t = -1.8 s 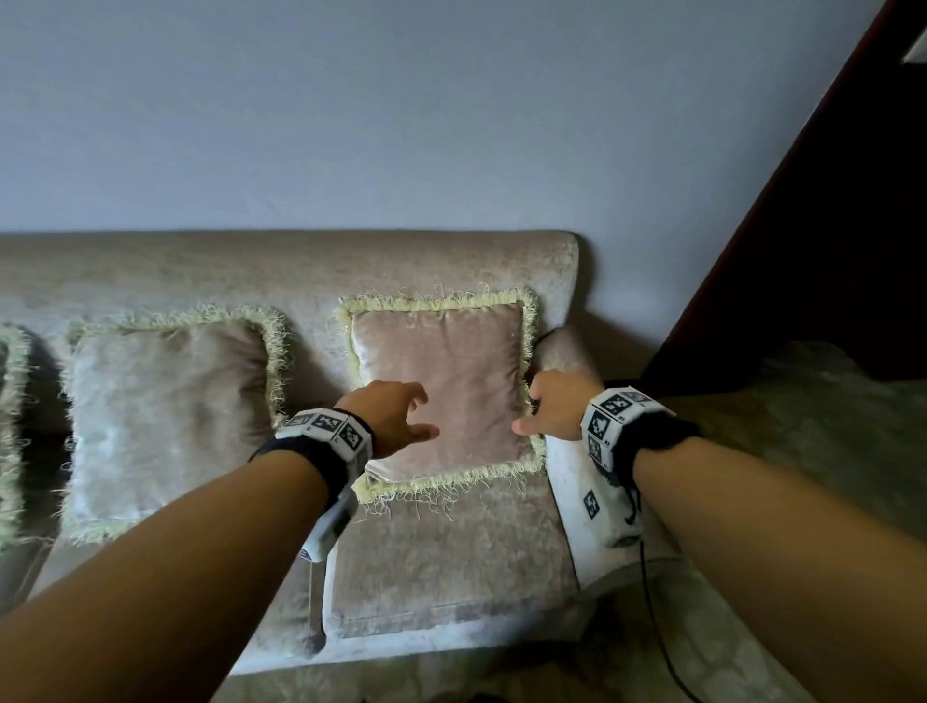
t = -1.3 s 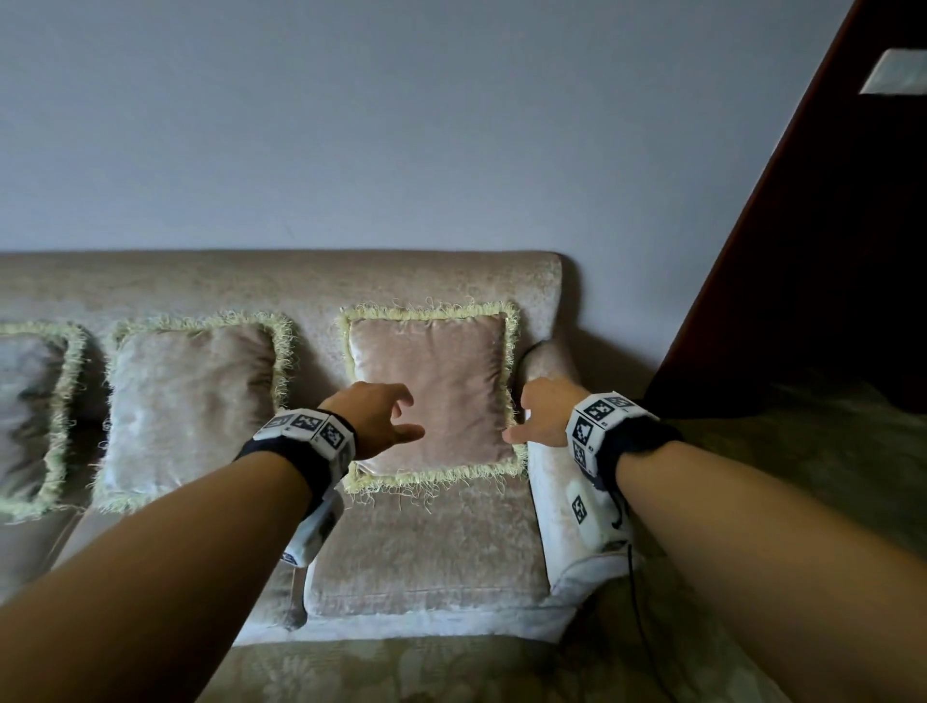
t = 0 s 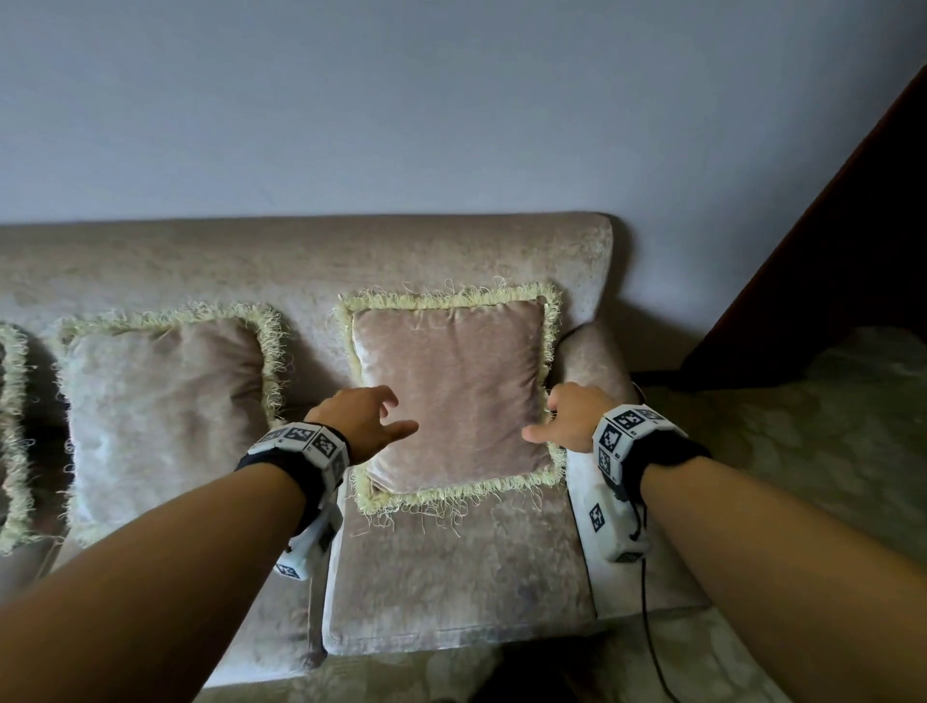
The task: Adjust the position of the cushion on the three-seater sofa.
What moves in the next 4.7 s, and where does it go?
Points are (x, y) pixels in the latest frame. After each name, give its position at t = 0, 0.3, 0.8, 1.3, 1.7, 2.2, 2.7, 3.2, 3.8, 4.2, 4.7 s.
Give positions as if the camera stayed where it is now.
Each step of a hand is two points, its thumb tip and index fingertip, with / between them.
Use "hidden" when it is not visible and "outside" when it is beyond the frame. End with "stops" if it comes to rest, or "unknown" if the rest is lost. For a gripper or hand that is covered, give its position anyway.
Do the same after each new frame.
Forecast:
fringed beige velvet cushion: (452, 396) (452, 396) (449, 391) (449, 395) (448, 388) (426, 362) (435, 361) (437, 360) (454, 353) stops
left hand: (420, 422)/(398, 406) (422, 390)/(396, 382) (418, 387)/(365, 383) (414, 383)/(395, 390) (407, 395)/(390, 407) (408, 426)/(398, 432) (420, 412)/(415, 422) (393, 387)/(376, 411) (196, 454)/(171, 446) outside outside
right hand: (522, 430)/(552, 406) (505, 390)/(536, 383) (498, 375)/(536, 367) (497, 379)/(511, 370) (505, 371)/(510, 354) (478, 326)/(494, 307) (477, 331)/(488, 312) (480, 330)/(499, 301) (289, 415)/(331, 389) (98, 502)/(149, 459) (107, 407)/(122, 386)

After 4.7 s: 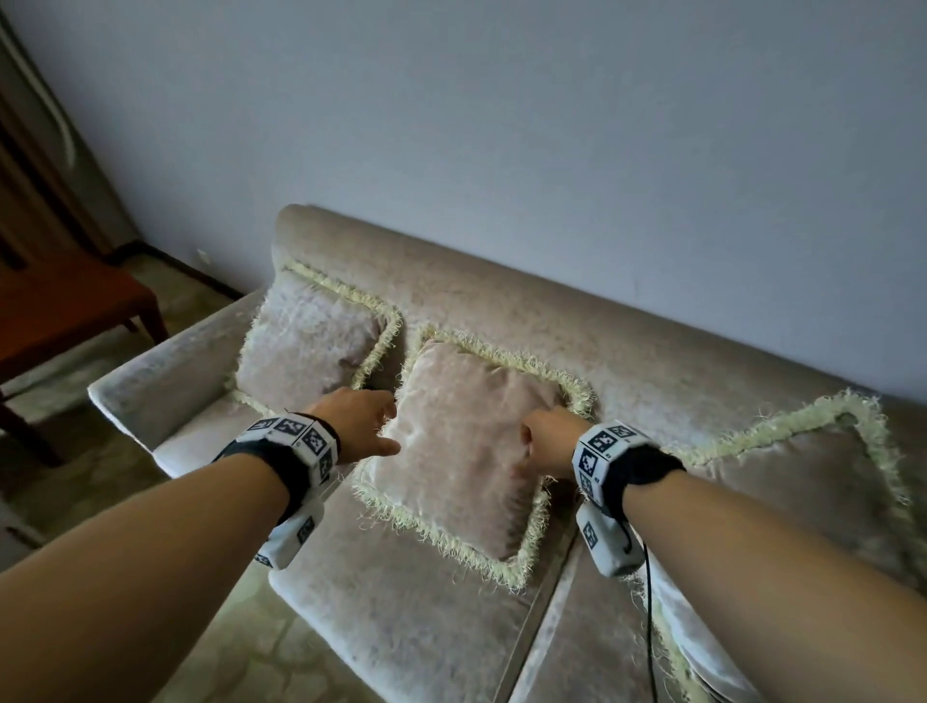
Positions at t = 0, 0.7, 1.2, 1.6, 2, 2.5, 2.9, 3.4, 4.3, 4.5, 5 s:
fringed beige velvet cushion: (463, 446) (463, 446) (463, 446) (466, 444) (465, 448) (466, 406) (470, 398) (472, 401) (486, 401) stops
left hand: (402, 446)/(393, 417) (420, 390)/(423, 369) (397, 397)/(399, 381) (421, 406)/(402, 390) (427, 418)/(415, 419) (408, 432)/(406, 426) (422, 450)/(420, 446) (434, 446)/(427, 448) (294, 355)/(290, 344) (216, 350)/(219, 338) (104, 317)/(112, 304)
right hand: (517, 467)/(531, 451) (499, 412)/(530, 411) (463, 426)/(494, 433) (497, 434)/(533, 449) (493, 442)/(524, 452) (487, 394)/(519, 400) (486, 382)/(522, 368) (501, 395)/(539, 377) (334, 367)/(356, 360) (261, 372)/(286, 360) (158, 334)/(189, 320)

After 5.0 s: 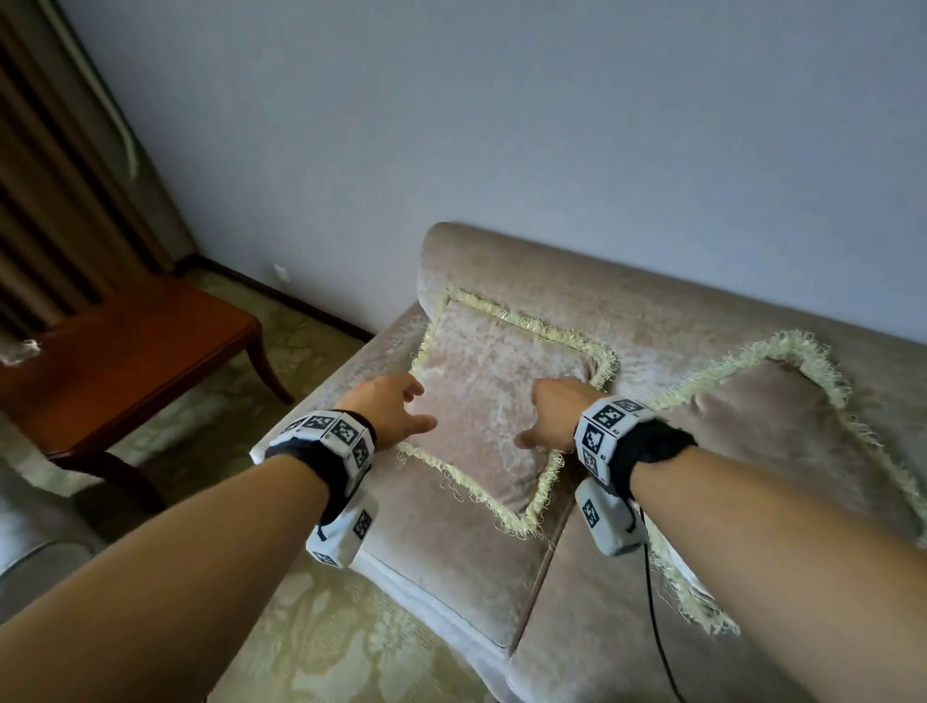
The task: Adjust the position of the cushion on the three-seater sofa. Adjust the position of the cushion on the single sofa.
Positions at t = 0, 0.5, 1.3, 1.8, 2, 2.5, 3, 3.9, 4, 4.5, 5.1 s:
fringed beige velvet cushion: (492, 406) (492, 406) (492, 406) (492, 406) (487, 411) (490, 420) (486, 408) (496, 372) (496, 371) (510, 378) (510, 378)
left hand: (435, 419)/(420, 394) (440, 350)/(426, 328) (425, 333)/(429, 319) (436, 349)/(430, 334) (439, 360)/(425, 342) (446, 376)/(438, 370) (435, 371)/(425, 372) (450, 387)/(439, 399) (450, 376)/(437, 392) (396, 311)/(387, 315) (157, 310)/(149, 313)
right hand: (512, 441)/(546, 419) (502, 376)/(532, 359) (475, 361)/(517, 357) (503, 371)/(541, 389) (513, 385)/(558, 403) (513, 394)/(534, 398) (527, 379)/(545, 382) (527, 351)/(552, 342) (526, 350)/(554, 341) (436, 304)/(455, 300) (213, 288)/(245, 280)

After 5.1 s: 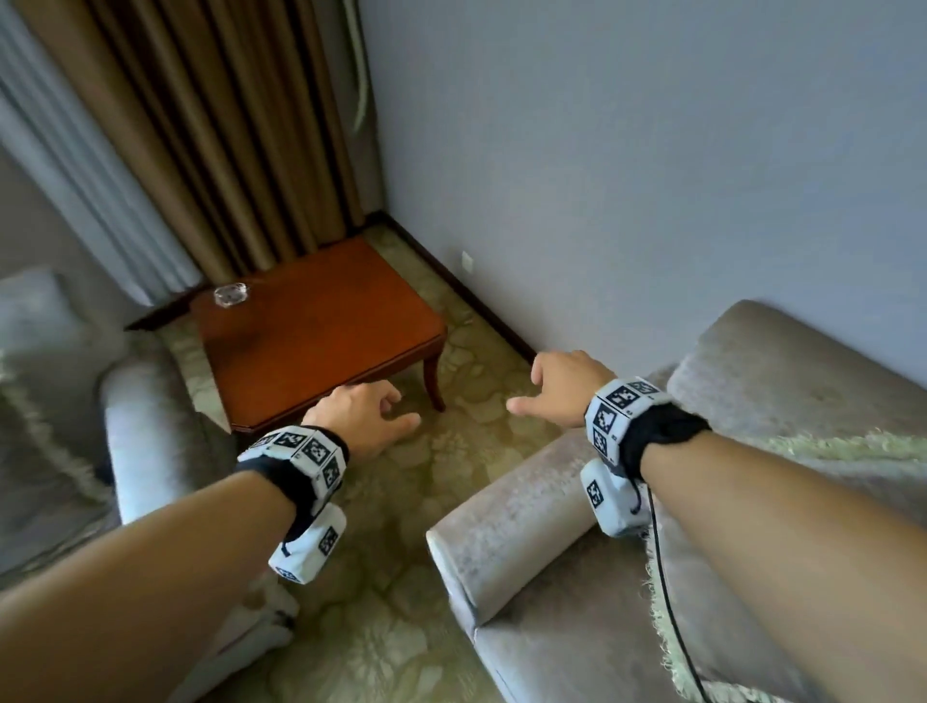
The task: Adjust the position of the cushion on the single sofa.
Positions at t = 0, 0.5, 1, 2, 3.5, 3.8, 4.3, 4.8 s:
fringed beige velvet cushion: (36, 478) (36, 478) (36, 478) (36, 478) (2, 490) outside outside outside
left hand: (422, 412)/(401, 396) outside outside outside outside outside outside outside
right hand: (503, 403)/(536, 387) (86, 474)/(144, 422) outside outside outside/(33, 439) outside outside outside

